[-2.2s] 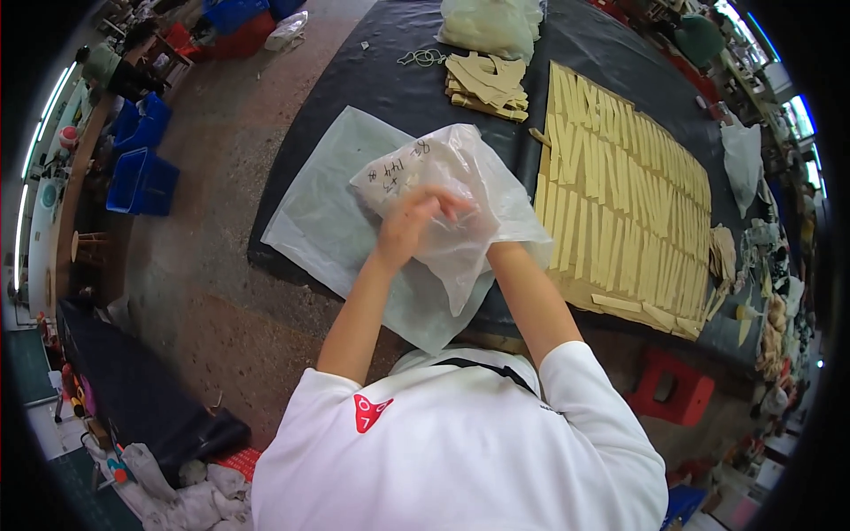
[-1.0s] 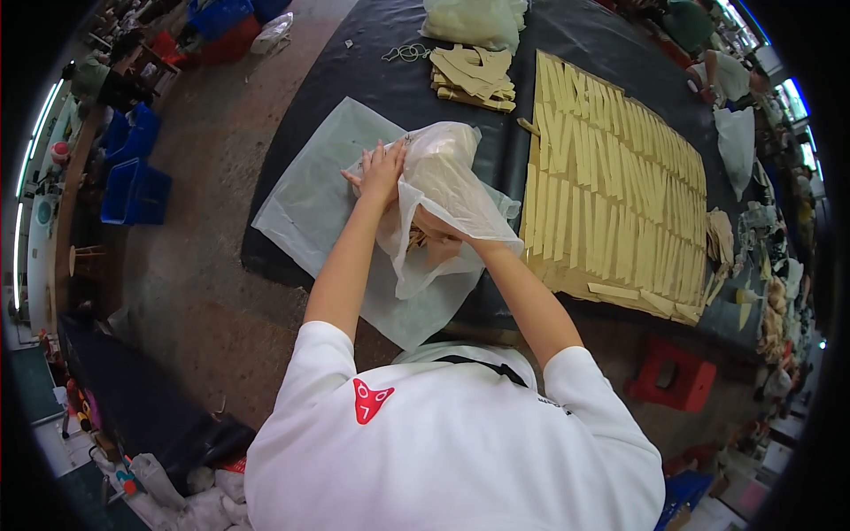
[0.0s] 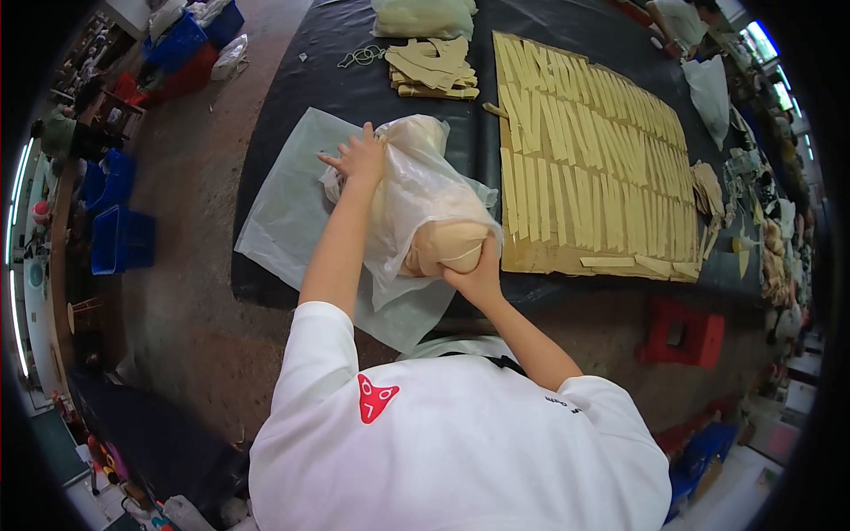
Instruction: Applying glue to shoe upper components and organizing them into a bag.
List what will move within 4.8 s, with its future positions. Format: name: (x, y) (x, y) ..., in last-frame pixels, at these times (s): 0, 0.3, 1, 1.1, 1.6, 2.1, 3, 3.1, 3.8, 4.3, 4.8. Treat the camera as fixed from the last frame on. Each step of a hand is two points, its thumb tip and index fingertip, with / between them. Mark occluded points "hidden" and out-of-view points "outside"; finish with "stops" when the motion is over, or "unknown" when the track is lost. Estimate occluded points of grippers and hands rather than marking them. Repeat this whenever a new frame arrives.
translucent plastic bag of shoe pieces: (412, 192) (413, 209) (380, 171) (380, 186) stops
banded bundle of beige shoe pieces: (445, 247) (492, 279) (507, 260) (505, 259) (496, 242) (499, 235) (485, 252) (483, 253) (471, 272) (473, 266) (472, 295)
single curved beige shoe piece: hidden hidden (466, 282) (458, 282) (416, 306) (408, 238) stops
left hand: (384, 142)/(368, 128) (416, 175)/(412, 150) (398, 187)/(392, 175) (419, 212)/(426, 204) (388, 292)/(386, 291) (393, 257)/(392, 244) (426, 284)/(414, 269) (450, 291)/(437, 275) (468, 300)/(438, 251) (477, 298)/(437, 249) (466, 305)/(441, 263)
right hand: (445, 270)/(470, 234) (496, 300)/(508, 262) (537, 279)/(513, 257) (533, 275)/(511, 255) (534, 250)/(503, 239) (539, 241)/(510, 236) (479, 289)/(498, 248) (469, 297)/(502, 249) (514, 287)/(527, 265) (511, 280)/(533, 258) (517, 284)/(519, 261)

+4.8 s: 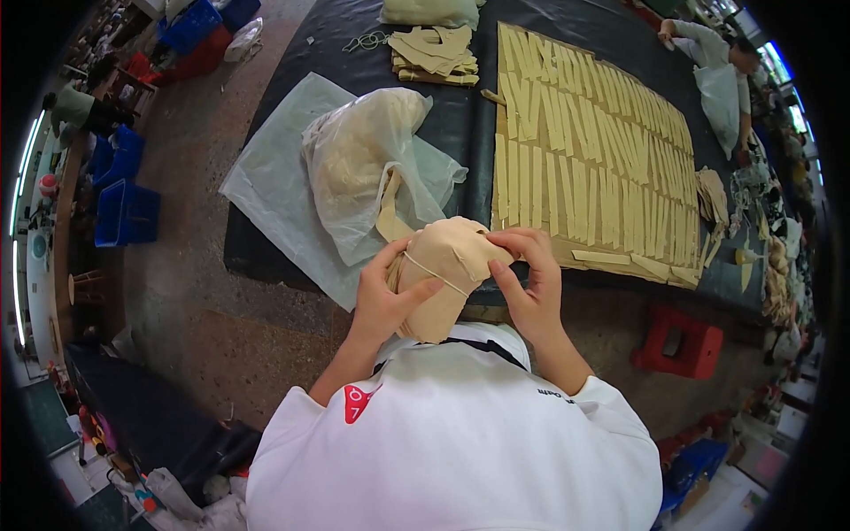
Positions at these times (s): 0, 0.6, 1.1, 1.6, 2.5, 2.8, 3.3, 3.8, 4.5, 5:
banded bundle of beige shoe pieces: (445, 272) (448, 272) (439, 249) (462, 262) (445, 261) (451, 269) (452, 274) (454, 268) (454, 254) (443, 256)
left hand: (439, 282)/(418, 239) (406, 253)/(431, 247) (381, 247)/(422, 226) (410, 261)/(408, 226) (387, 257)/(380, 221) (416, 293)/(393, 231) (427, 298)/(397, 237) (431, 286)/(402, 231) (421, 244)/(417, 224) (398, 245)/(390, 223)
right hand: (492, 263)/(495, 239) (485, 266)/(507, 212) (477, 291)/(499, 215) (500, 265)/(504, 222) (512, 260)/(518, 222) (525, 268)/(515, 225) (526, 273)/(512, 227) (507, 279)/(518, 232) (463, 277)/(517, 219) (483, 260)/(500, 235)

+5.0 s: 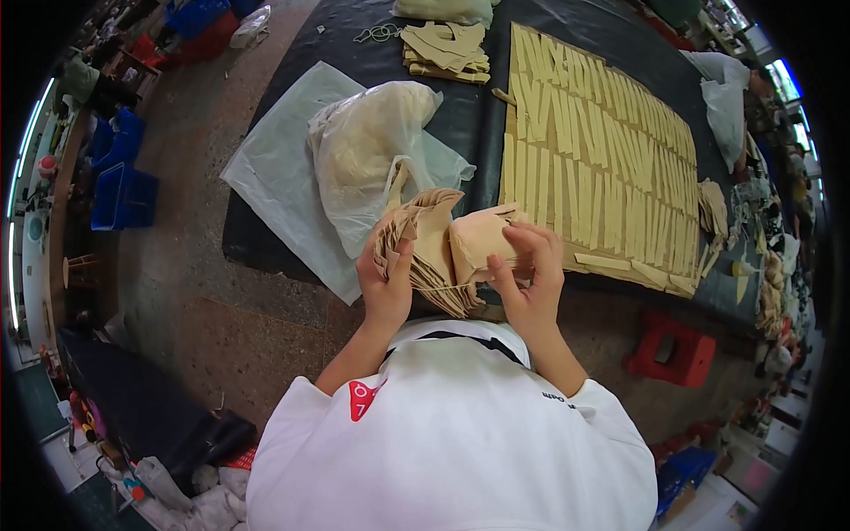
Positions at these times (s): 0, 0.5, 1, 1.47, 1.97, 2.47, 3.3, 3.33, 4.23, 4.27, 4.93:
banded bundle of beige shoe pieces: (452, 252) (451, 250) (465, 253) (461, 254) (458, 251) (461, 253) (465, 259) (465, 259) (459, 262) (459, 262) (480, 285)
left hand: (407, 239)/(399, 216) (423, 240)/(407, 211) (463, 267)/(439, 218) (451, 260)/(433, 217) (442, 259)/(424, 216) (442, 257)/(430, 213) (452, 246)/(446, 219) (451, 245)/(444, 218) (442, 251)/(431, 217) (441, 250)/(430, 217) (453, 250)/(466, 247)
right hand: (492, 258)/(510, 234) (486, 267)/(507, 230) (492, 265)/(507, 226) (496, 265)/(511, 237) (491, 258)/(511, 231) (500, 246)/(507, 223) (489, 238)/(502, 235) (490, 240)/(503, 238) (495, 285)/(497, 266) (495, 287)/(498, 267) (493, 284)/(494, 239)

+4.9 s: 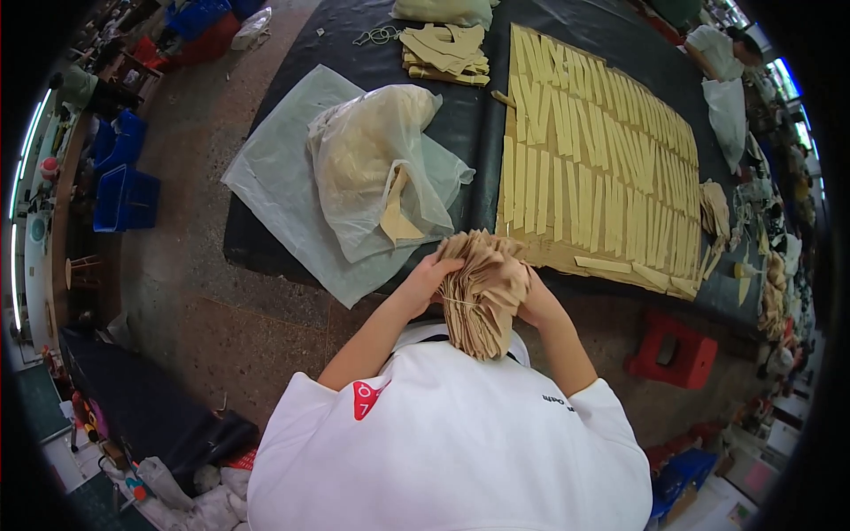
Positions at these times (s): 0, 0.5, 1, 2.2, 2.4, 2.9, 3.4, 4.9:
translucent plastic bag of shoe pieces: (376, 161) (376, 161) (364, 119) (425, 126) (403, 133) (410, 104) (388, 140) (259, 177)
banded bundle of beige shoe pieces: (479, 289) (446, 239) (398, 185) hidden hidden hidden hidden hidden
left hand: (453, 254)/(466, 250) (380, 217)/(372, 191) (329, 167)/(326, 157) (444, 177)/(437, 179) (422, 184)/(417, 187) (416, 160)/(407, 154) (384, 237)/(401, 231) (257, 261)/(246, 250)
right hand: (492, 288)/(493, 243) (464, 213)/(434, 209) (410, 173)/(405, 159) (427, 107)/(421, 102) (405, 121)/(413, 114) (397, 126)/(407, 108) (486, 163)/(480, 142) (356, 85)/(332, 95)

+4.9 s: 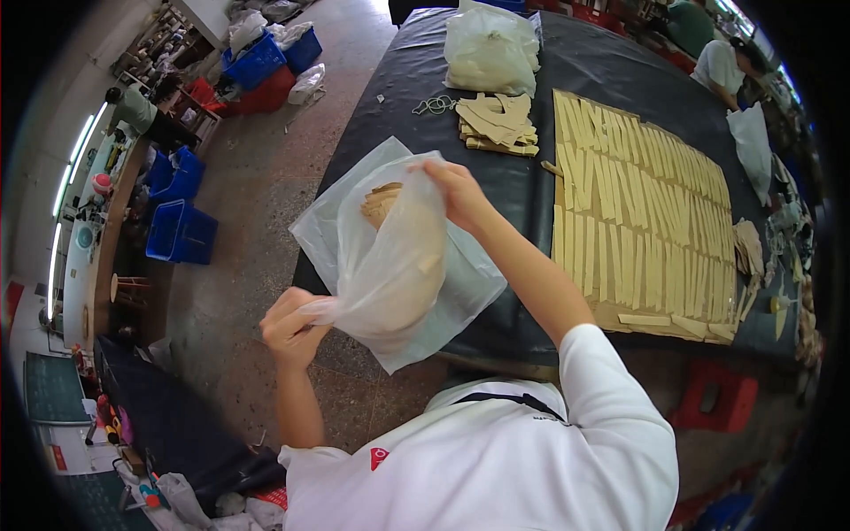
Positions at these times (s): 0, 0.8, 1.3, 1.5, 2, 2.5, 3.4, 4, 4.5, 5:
translucent plastic bag of shoe pieces: (392, 259) (418, 273) (429, 309) (417, 296) (453, 284) (477, 287) (481, 299) (483, 295) (476, 298) (492, 303)
left hand: (340, 314)/(332, 304) (329, 289)/(311, 286) (326, 275)/(348, 267) (373, 358)/(371, 295) (338, 266)/(354, 243) (382, 233)/(397, 232) (467, 248)/(466, 233) (447, 216)/(463, 227) (451, 226)/(458, 221) (462, 285)/(458, 283)
right hand: (427, 162)/(405, 169) (492, 201)/(484, 225) (469, 264)/(465, 283) (491, 220)/(487, 258) (515, 242)/(506, 172) (524, 225)/(488, 235) (471, 261)/(456, 224) (463, 261)/(457, 215) (468, 269)/(456, 247) (470, 250)/(460, 267)

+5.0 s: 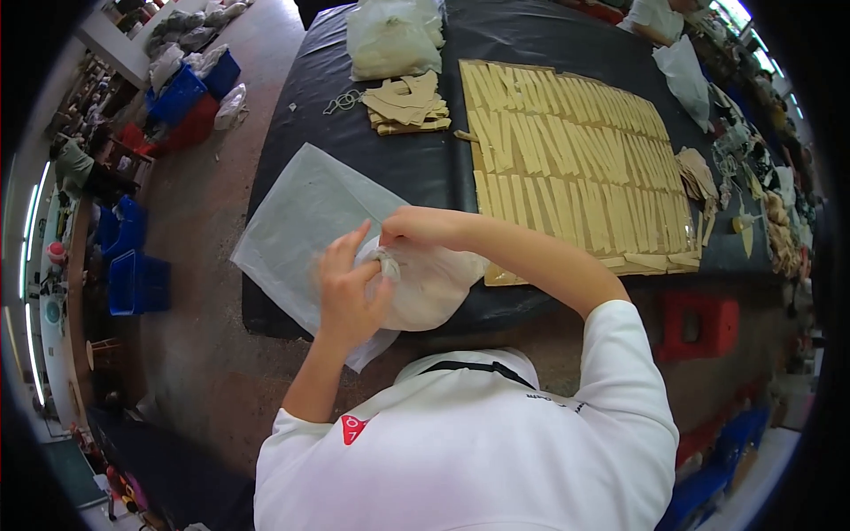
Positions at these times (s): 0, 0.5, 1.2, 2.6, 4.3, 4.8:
translucent plastic bag of shoe pieces: (418, 281) (417, 295) (426, 297) (399, 290) (391, 166) (391, 166)
left hand: (383, 270)/(379, 269) (392, 285)/(393, 289) (399, 292)/(397, 290) (363, 327)/(364, 346) unknown
right hand: (384, 234)/(381, 253) (401, 272)/(393, 273) (405, 291)/(391, 277) (449, 329)/(440, 266) unknown

